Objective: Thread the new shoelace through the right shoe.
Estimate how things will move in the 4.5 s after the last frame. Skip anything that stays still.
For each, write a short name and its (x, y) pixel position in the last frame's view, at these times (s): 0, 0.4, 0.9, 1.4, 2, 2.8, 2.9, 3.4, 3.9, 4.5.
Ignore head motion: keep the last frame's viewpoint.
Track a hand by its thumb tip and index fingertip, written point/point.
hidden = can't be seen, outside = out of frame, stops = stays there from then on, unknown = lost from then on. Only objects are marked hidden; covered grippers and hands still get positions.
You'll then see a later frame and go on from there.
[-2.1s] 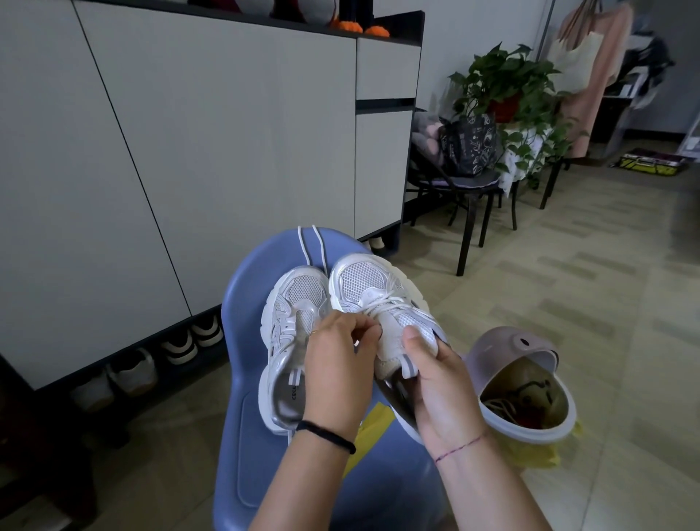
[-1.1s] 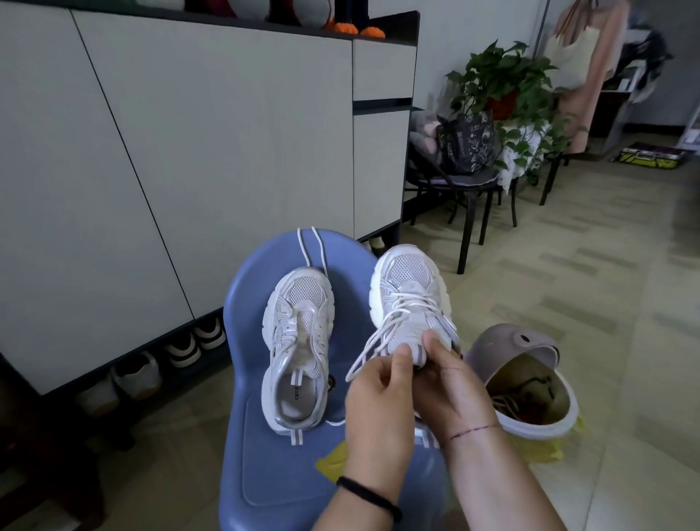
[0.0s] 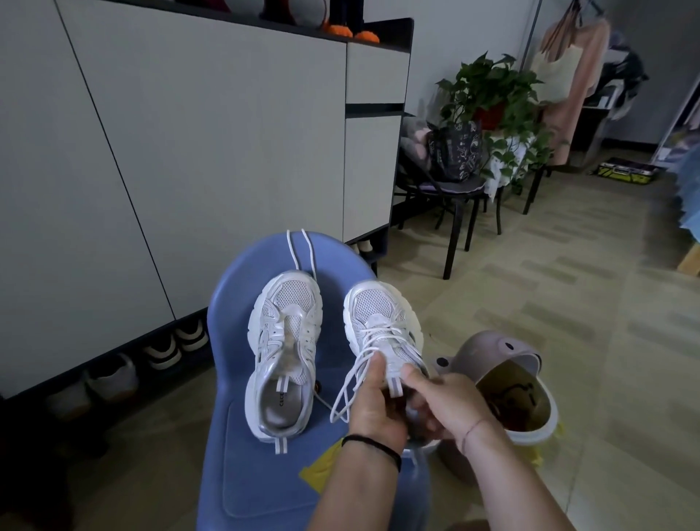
white mesh sneaker: (387, 353) (387, 352) (381, 353) (380, 355) (377, 357) (374, 361) (371, 362) (370, 360) (372, 353) (357, 335)
white shoelace: (370, 346) (371, 346) (366, 346) (366, 348) (382, 348) (377, 349) (382, 348) (367, 345) (369, 338) (358, 326)
left hand: (384, 348)/(418, 367) (387, 352)/(409, 354) (378, 352)/(402, 355) (386, 359)/(402, 358) (383, 362)/(391, 357) (380, 364)/(393, 361) (376, 365)/(386, 361) (377, 364)/(390, 363) (378, 356)/(392, 353) (356, 340)/(379, 341)
right hand: (402, 364)/(410, 403) (397, 346)/(393, 340) (387, 343)/(393, 347) (387, 348)/(390, 351) (441, 334)/(449, 328) (421, 338)/(414, 338) (459, 339)/(448, 341) (388, 351)/(388, 337) (396, 343)/(404, 351) (386, 342)/(390, 351)

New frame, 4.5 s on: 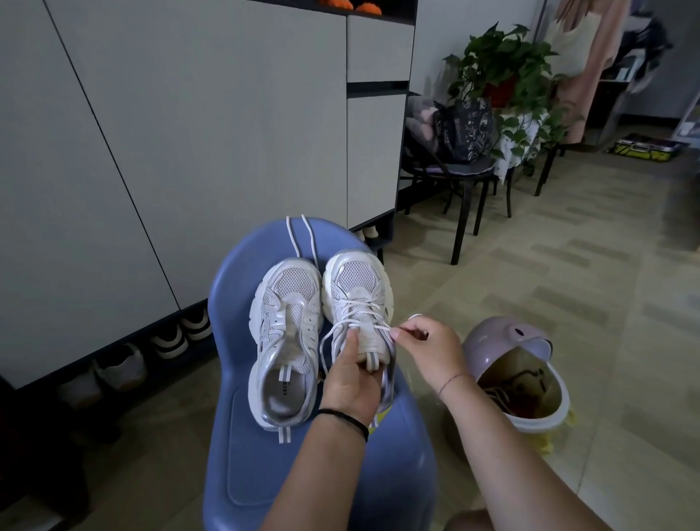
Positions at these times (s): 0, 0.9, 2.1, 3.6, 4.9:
left hand: (359, 328)/(383, 330) (404, 364)/(413, 364) (359, 346)/(369, 362) (369, 341)/(383, 332) (376, 344)/(383, 344)
right hand: (390, 330)/(395, 339) (412, 318)/(392, 313) (394, 323)/(394, 329) (397, 323)/(389, 328) (384, 333)/(392, 318)

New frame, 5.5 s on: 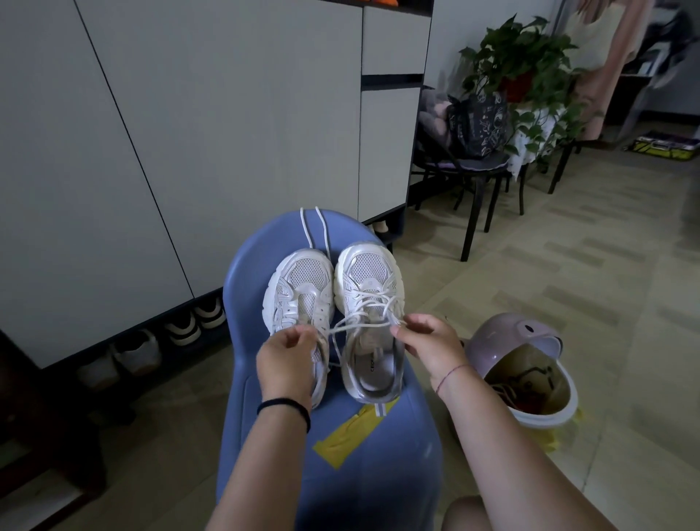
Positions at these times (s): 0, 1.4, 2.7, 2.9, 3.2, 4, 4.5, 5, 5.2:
left hand: (309, 327)/(314, 336) (332, 323)/(343, 329) (378, 336)/(378, 352) (341, 319)/(339, 302) (353, 320)/(347, 321) (351, 330)/(353, 347) (358, 336)/(357, 356) (366, 345)/(369, 348) (334, 324)/(334, 323)
right hand: (388, 328)/(398, 318) (389, 327)/(402, 311) (390, 326)/(396, 313) (387, 325)/(396, 316) (396, 312)/(391, 309) (347, 325)/(341, 330) (381, 302)/(375, 304) (375, 305)/(368, 310) (360, 327)/(361, 335)

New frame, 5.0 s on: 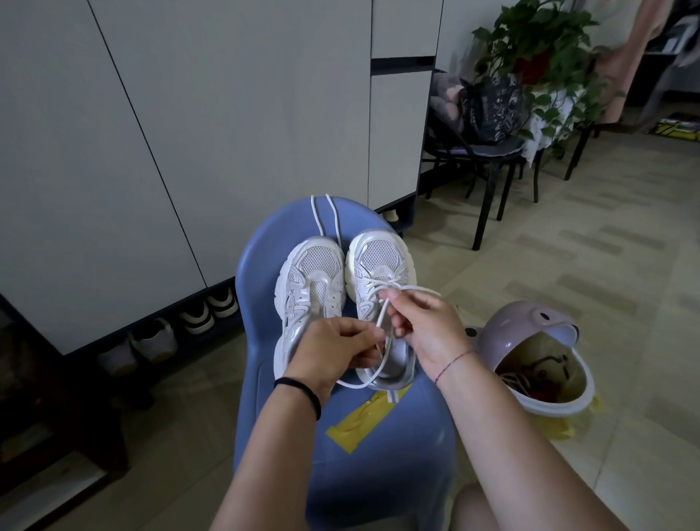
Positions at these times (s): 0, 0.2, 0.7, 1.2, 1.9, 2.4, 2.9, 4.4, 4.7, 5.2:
left hand: (378, 332)/(381, 335) (346, 312)/(346, 310) (355, 308)/(351, 306) (360, 304)/(358, 304) (368, 300)/(363, 305) (376, 306)/(365, 308) (358, 305)/(362, 309) (357, 305)/(366, 321) (357, 304)/(360, 329) (358, 305)/(366, 321)
right hand: (387, 292)/(380, 297) (372, 314)/(373, 323) (370, 306)/(367, 320) (375, 311)/(370, 310) (379, 320)/(363, 306) (375, 315)/(368, 309) (366, 318)/(363, 313) (373, 314)/(362, 319) (423, 304)/(412, 309) (386, 311)/(374, 296)

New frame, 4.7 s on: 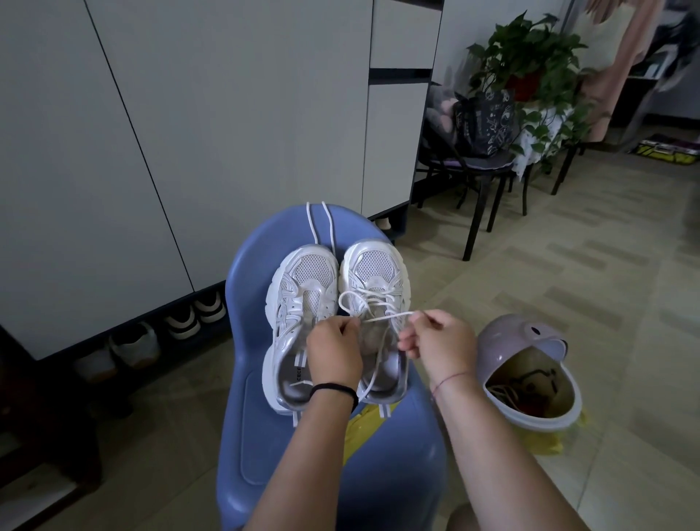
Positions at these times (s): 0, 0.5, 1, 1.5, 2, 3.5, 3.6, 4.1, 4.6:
white shoelace: (377, 309) (377, 307) (378, 313) (387, 317) (390, 318) (380, 309) stops
left hand: (351, 315)/(354, 341) (352, 316)/(360, 333) (354, 315)/(358, 336) (406, 350)/(414, 371) (409, 363)/(416, 371) (384, 337)/(397, 323) (381, 340)/(396, 326) (392, 342)/(399, 339) (387, 343)/(394, 343)
right hand: (418, 316)/(407, 322) (381, 323)/(369, 307) (389, 332)/(387, 347) (410, 325)/(407, 332) (440, 313)/(439, 310) (404, 327)/(402, 332) (403, 325)/(400, 329) (410, 327)/(401, 331) (392, 331)/(405, 323)

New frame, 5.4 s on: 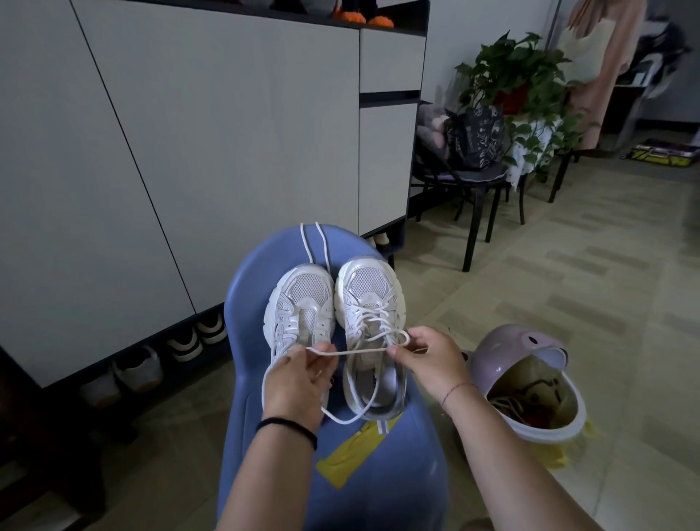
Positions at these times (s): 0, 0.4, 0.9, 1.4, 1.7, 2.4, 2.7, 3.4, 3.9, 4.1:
white shoelace: (373, 338) (371, 341) (375, 327) (376, 332) (377, 335) (378, 333) (376, 335) (375, 331) (366, 319) (364, 318)
left hand: (304, 348)/(317, 345) (284, 355)/(293, 357) (393, 359)/(398, 359) (374, 360)/(384, 380) (384, 386)/(393, 386) (376, 354)/(376, 378) (369, 356)/(375, 376) (355, 356)/(362, 366) (327, 334)/(332, 337) (333, 336)/(339, 341)
right hand: (388, 346)/(396, 339) (389, 344)/(395, 338) (389, 345)/(396, 341) (388, 346)/(396, 341) (381, 356)/(399, 382) (395, 334)/(407, 364) (387, 332)/(381, 337) (382, 331)/(377, 332) (358, 349)/(354, 355) (356, 340)/(355, 356)

